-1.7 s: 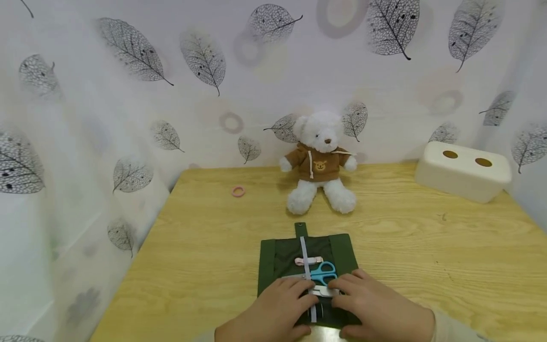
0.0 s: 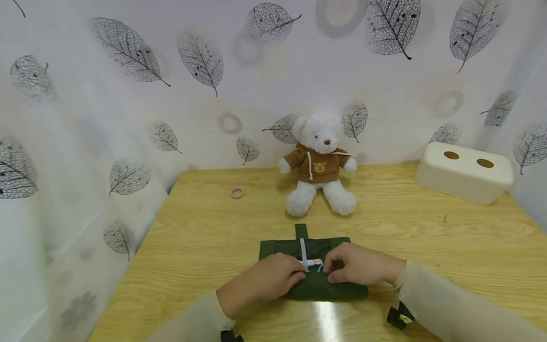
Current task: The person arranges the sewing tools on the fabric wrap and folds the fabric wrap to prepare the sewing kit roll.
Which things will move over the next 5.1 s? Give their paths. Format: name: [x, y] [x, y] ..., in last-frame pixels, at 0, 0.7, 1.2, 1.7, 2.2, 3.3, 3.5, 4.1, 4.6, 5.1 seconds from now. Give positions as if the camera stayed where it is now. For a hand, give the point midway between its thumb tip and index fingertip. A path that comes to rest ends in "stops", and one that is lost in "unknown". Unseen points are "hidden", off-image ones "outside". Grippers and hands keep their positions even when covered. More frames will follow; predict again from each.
dark green fabric wrap: [312, 272] [311, 270] [310, 266] [310, 261] [309, 254] stops
left hand: [307, 277] [307, 289] [305, 280] [303, 262] [299, 251] [303, 246] stops
right hand: [326, 280] [325, 275] [325, 285] [321, 265] [320, 262] [308, 227] [303, 228] [304, 231] [301, 243] [302, 245]

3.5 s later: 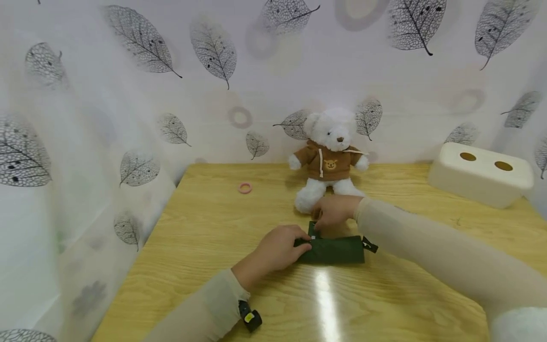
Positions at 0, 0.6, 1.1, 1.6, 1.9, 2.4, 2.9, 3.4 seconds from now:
right hand: [313, 226] [314, 229] [311, 241] [312, 243] stops

